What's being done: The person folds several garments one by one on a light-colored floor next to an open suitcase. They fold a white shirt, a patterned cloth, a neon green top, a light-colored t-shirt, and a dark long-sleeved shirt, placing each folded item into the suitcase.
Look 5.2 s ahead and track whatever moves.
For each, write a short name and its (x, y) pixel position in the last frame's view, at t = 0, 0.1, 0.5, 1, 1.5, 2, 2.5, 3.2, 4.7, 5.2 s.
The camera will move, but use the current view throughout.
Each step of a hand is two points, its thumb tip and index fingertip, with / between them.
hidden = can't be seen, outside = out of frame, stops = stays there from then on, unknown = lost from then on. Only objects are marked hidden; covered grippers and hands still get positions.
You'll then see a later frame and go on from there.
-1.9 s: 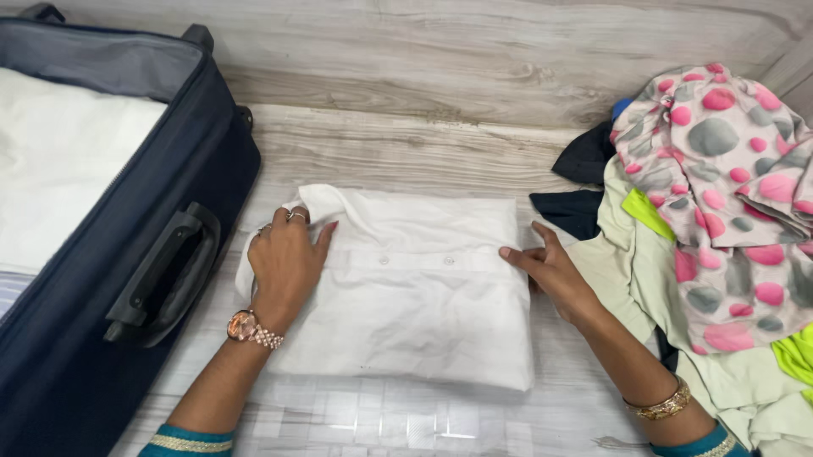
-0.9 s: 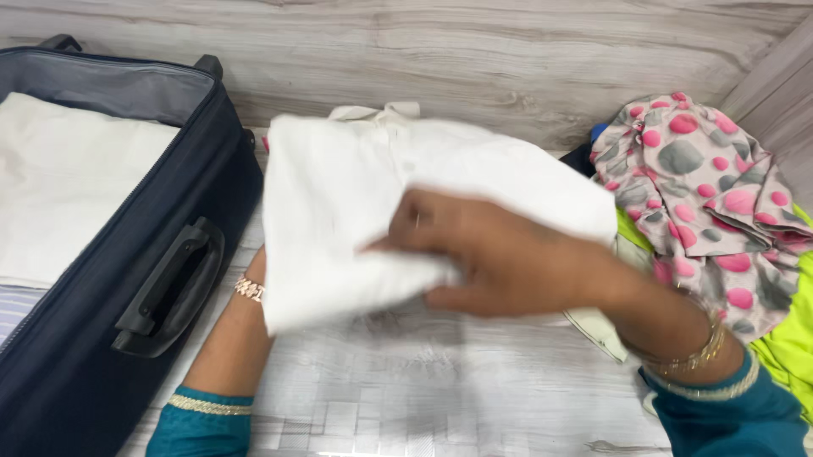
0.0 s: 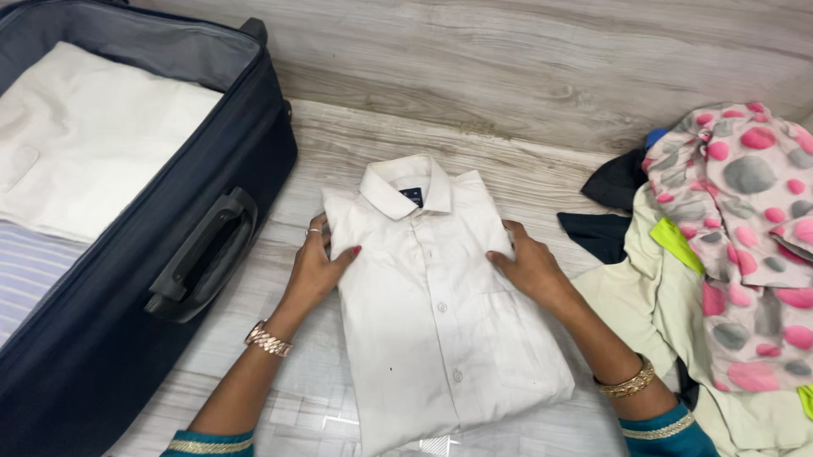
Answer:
white collared button shirt: (438, 311) (438, 308) (436, 309) (429, 308) (292, 290) outside outside outside hidden hidden
pink and grey polka-dot garment: (747, 235) (747, 235) (747, 235) (747, 235) (747, 235) (747, 235) hidden hidden (801, 221) (747, 217)
left hand: (360, 245)/(328, 209) (345, 242)/(322, 210) (374, 284)/(366, 266) (364, 267)/(366, 252) (163, 219)/(154, 210) outside outside outside (565, 288)/(568, 222) (563, 288)/(594, 239)
right hand: (485, 250)/(508, 216) (504, 249)/(516, 226) (482, 269)/(502, 233) (489, 260)/(486, 252) (404, 183)/(387, 110) outside (77, 232)/(10, 209) (1, 280)/(71, 276) (699, 254)/(706, 235) (701, 246)/(745, 231)

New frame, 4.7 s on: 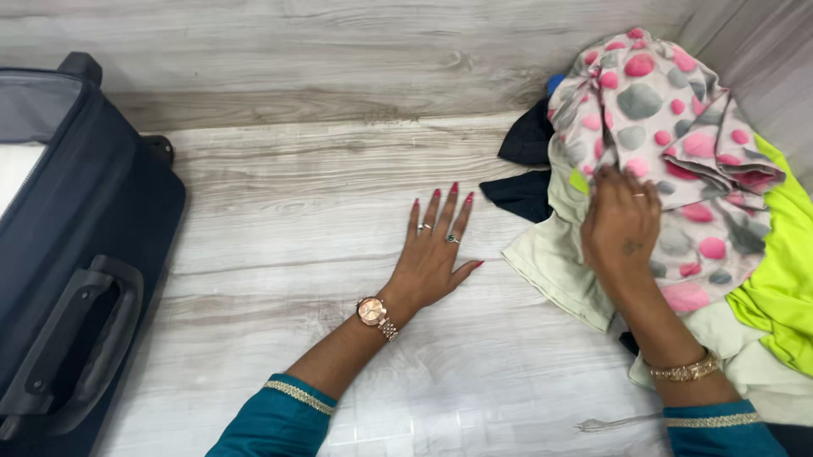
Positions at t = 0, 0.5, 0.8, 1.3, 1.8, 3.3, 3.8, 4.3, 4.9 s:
pink and grey polka-dot garment: (667, 152) (621, 158) (576, 193) (479, 280) (426, 350) (320, 316) (324, 315) hidden (256, 287)
left hand: (483, 264)/(468, 198) (481, 264)/(494, 210) (450, 250)/(479, 202) (363, 261)/(382, 231) (348, 278)/(340, 244) (331, 305)/(310, 221) (316, 339)/(378, 282) (282, 248)/(250, 159) (321, 227)/(319, 190)
right hand: (597, 198)/(599, 178) (595, 191)/(629, 167) (498, 256)/(498, 243) (472, 299)/(468, 270) (476, 292)/(473, 275) (448, 174)/(443, 138) (461, 145)/(469, 123) (368, 272)/(368, 183) (397, 212)/(381, 158)

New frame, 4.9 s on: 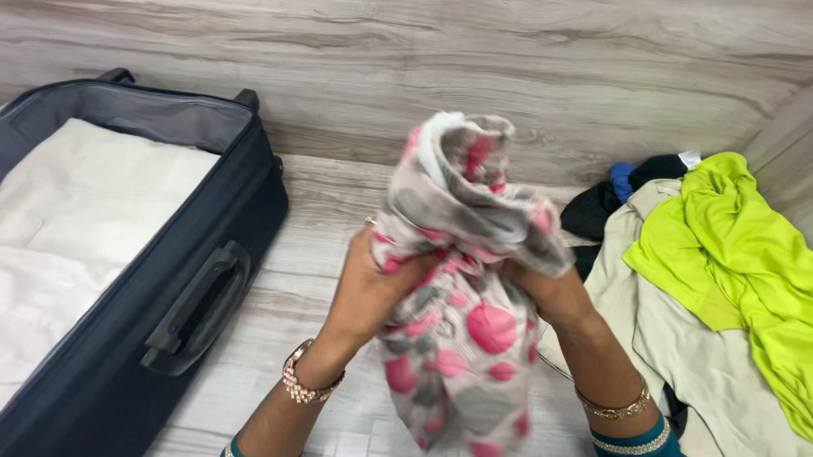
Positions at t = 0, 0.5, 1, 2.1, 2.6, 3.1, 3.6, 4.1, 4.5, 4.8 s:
pink and grey polka-dot garment: (460, 279) (265, 171) (122, 95) (176, 163) stops
neon green top: (737, 260) (737, 260) (737, 260) (737, 260) outside (682, 273) (460, 330) (441, 350) (463, 262) (453, 291)
left hand: (440, 259)/(441, 232) (287, 102)/(256, 82) outside (300, 161)/(287, 130) (537, 322)/(542, 278) (486, 313)/(488, 263) (343, 392)/(357, 353) (402, 314)/(390, 260) (332, 166)/(323, 167) (361, 228)/(356, 188)
right hand: (492, 262)/(481, 216) (376, 290)/(373, 246) (222, 106)/(216, 94) (327, 228)/(302, 200) (706, 245)/(728, 208) (519, 284)/(509, 273) (499, 442)/(479, 389) (523, 330)/(523, 269) (633, 233)/(637, 216) (571, 239)/(577, 204)

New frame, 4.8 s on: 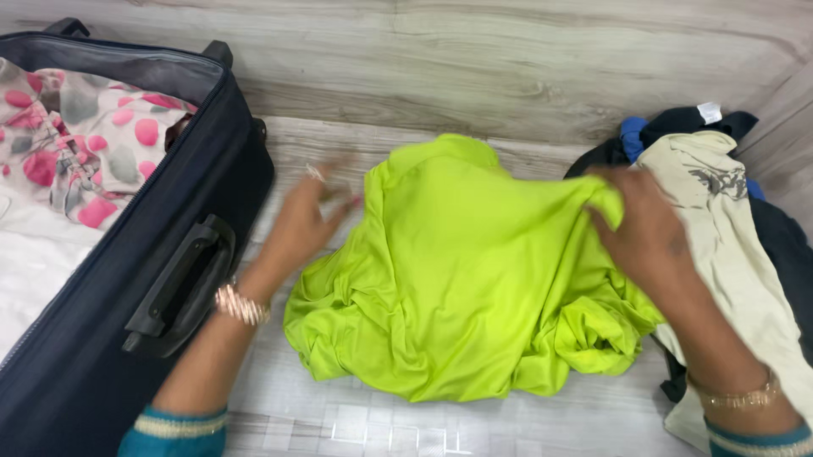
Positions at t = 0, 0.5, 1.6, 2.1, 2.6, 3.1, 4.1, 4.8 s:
neon green top: (464, 273) (460, 274) (464, 339) (451, 324) (453, 253) (449, 290) (449, 290) (425, 272)
left hand: (357, 203)/(349, 158) (254, 295)/(268, 267) (373, 260)/(334, 203) (291, 175)/(291, 174) (326, 133)/(304, 71) (389, 336)/(389, 271) (401, 401)/(395, 316) (269, 411)/(296, 365)
right hand: (587, 207)/(595, 168) (566, 404)/(561, 387) (578, 261)/(584, 226) (621, 290)/(620, 267) (635, 142)/(646, 123) (661, 377)/(650, 373) (528, 398)/(511, 343) (661, 382)/(648, 366)

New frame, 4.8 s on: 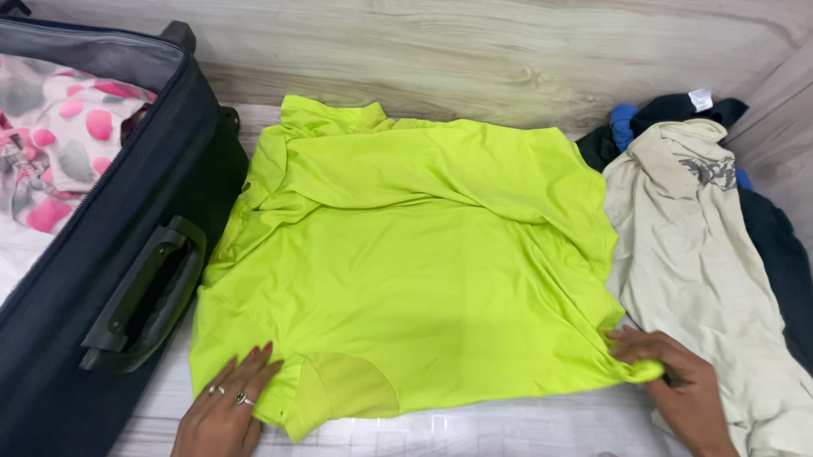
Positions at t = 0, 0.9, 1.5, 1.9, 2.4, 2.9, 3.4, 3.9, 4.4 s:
neon green top: (406, 267) (410, 260) (416, 257) (423, 265) (427, 318) (442, 306) (443, 300) (444, 299) (429, 347)
left hand: (246, 411)/(273, 363) (305, 377)/(304, 320) (238, 359)/(278, 319) (207, 369)/(254, 328) (287, 445)/(297, 393) (320, 361)/(317, 299) (346, 185)/(320, 134) (327, 162)/(309, 134) (272, 295)/(256, 261)
right hand: (641, 374)/(629, 359) (588, 346)/(589, 303) (642, 335)/(622, 297) (697, 313)/(686, 295) (669, 427)/(662, 396) (667, 312)/(677, 274) (555, 198)/(542, 156) (609, 176)/(617, 156) (639, 305)/(633, 279)

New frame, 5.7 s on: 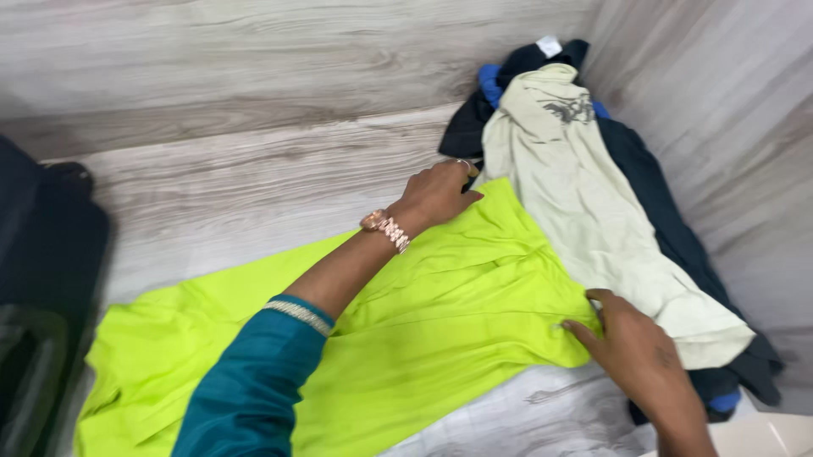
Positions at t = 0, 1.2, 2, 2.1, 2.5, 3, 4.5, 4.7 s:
neon green top: (368, 336) (410, 311) (246, 395) (241, 392) (261, 381) (268, 373) (233, 160) (147, 36)
left hand: (480, 202)/(470, 185) (521, 139)/(524, 97) (87, 363)/(100, 327) (119, 435)/(113, 385) outside/(256, 453) outside (37, 78)/(27, 44) outside
right hand: (569, 327)/(593, 297) (607, 277)/(624, 264) outside outside/(238, 436) (355, 322)/(355, 270) (366, 317)/(348, 276) (349, 61)/(342, 39) unknown

